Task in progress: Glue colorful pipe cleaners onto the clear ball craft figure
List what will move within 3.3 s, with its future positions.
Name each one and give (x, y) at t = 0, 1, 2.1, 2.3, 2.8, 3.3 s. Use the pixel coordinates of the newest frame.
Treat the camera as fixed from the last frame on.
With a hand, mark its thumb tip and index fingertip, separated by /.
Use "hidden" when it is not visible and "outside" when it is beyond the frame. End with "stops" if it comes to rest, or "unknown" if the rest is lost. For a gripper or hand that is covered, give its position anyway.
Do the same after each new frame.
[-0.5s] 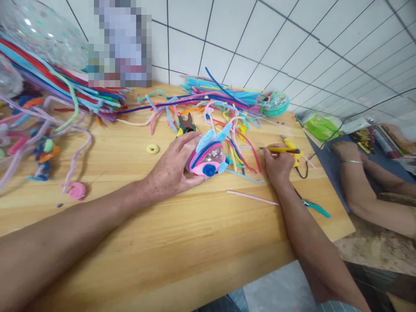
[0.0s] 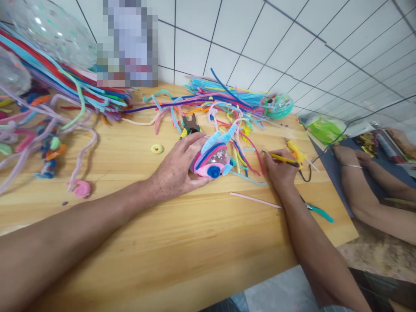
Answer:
yellow craft knife: (281, 159) (274, 163) (290, 143) (263, 145) (259, 151) (259, 151)
yellow hot glue gun: (296, 152) (296, 152) (296, 152) (296, 152) (312, 154) hidden
right hand: (253, 154)/(256, 157) (253, 158)/(250, 160) (261, 143)/(262, 144) (259, 156)/(260, 155) (279, 153)/(282, 156) unknown

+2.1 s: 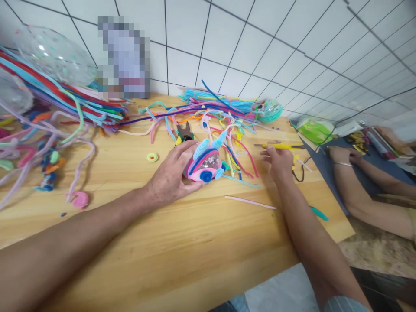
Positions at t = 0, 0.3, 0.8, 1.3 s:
yellow craft knife: (280, 146) (255, 148) (252, 154) (252, 154)
right hand: (253, 146)/(254, 147) (252, 158)/(253, 157) (272, 155)/(275, 158) unknown

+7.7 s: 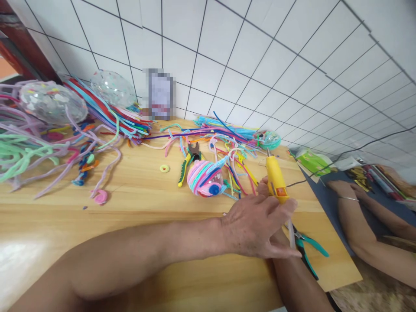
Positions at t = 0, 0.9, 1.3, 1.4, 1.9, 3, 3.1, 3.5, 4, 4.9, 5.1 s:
yellow hot glue gun: (276, 179) (272, 185) (287, 193) (275, 198) (251, 195) (247, 194) (249, 192) (243, 196) (246, 194) (287, 176) (292, 174)
left hand: (293, 264)/(282, 205) (308, 267)/(285, 213) (285, 292)/(272, 241) (230, 245)/(221, 211) (202, 209)/(196, 164) (202, 197)/(199, 165) (202, 198)/(198, 165) (202, 198)/(199, 165) (201, 198)/(199, 165) (193, 197)/(194, 166) (192, 196)/(194, 166)
right hand: (282, 252)/(271, 188) (285, 253)/(270, 203) (262, 212)/(250, 199) (254, 210)/(247, 202) (235, 210)/(236, 205) (233, 206)/(232, 202) (235, 205)/(234, 202) (231, 209)/(227, 204) (234, 206)/(232, 202) unknown

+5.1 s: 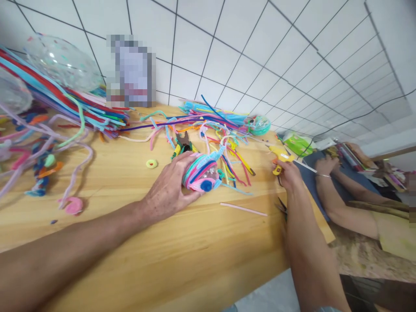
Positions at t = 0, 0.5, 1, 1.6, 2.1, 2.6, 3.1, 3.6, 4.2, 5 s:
yellow hot glue gun: (281, 156) (277, 159) (271, 161) stops
straight light pink pipe cleaner: (244, 209) (244, 209) (244, 209) (239, 207) (244, 161) (236, 158) (238, 159) (239, 158) (236, 160) (235, 162)
left hand: (188, 189)/(187, 157) (188, 189)/(188, 158) (186, 196)/(190, 161) (193, 197)/(191, 162) (195, 196)/(194, 163) (201, 206)/(196, 163) (190, 192)/(195, 163) (188, 189)/(195, 163) (185, 186)/(195, 163) (190, 189)/(195, 165)
right hand: (261, 159)/(264, 161) (258, 167)/(264, 170) (243, 175)/(242, 176) (237, 215)/(243, 222) (221, 169)/(224, 171) (210, 167)/(215, 171) (210, 169)/(214, 172) (210, 169)/(213, 171) (206, 170)/(210, 171) (200, 172)/(208, 173)

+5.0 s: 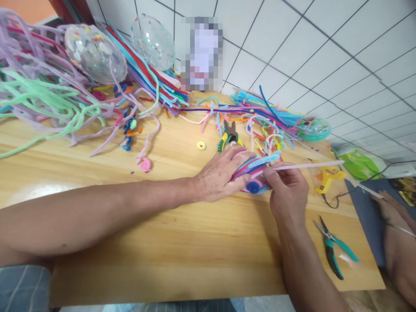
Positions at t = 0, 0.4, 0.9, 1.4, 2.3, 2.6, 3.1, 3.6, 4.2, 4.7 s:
straight light pink pipe cleaner: (300, 166) (300, 169) (300, 168) (300, 168) (287, 160) (302, 159) (264, 167) (261, 168) stops
left hand: (238, 181)/(247, 159) (239, 181)/(246, 160) (239, 180)/(247, 160) (237, 181)/(246, 160) (236, 180)/(247, 160) (236, 179)/(247, 160) (234, 178)/(246, 159) (233, 180)/(245, 160) (230, 178)/(244, 160) (230, 178)/(245, 159)
right hand: (250, 168)/(257, 171) (250, 168)/(256, 172) (251, 168)/(256, 172) (250, 168)/(256, 172) (252, 166)/(264, 165) (261, 180)/(271, 179) (251, 180)/(246, 173) (249, 180)/(244, 172) (249, 181)/(243, 171) (247, 185)/(246, 170)

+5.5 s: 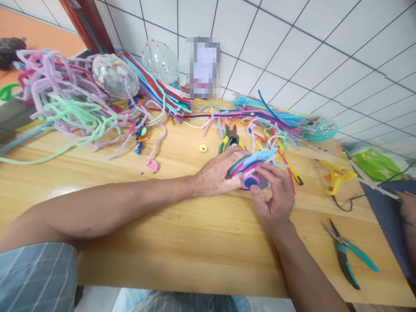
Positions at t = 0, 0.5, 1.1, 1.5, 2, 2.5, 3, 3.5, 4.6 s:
right hand: (239, 185)/(242, 170) (232, 185)/(242, 170) (229, 182)/(242, 170) stops

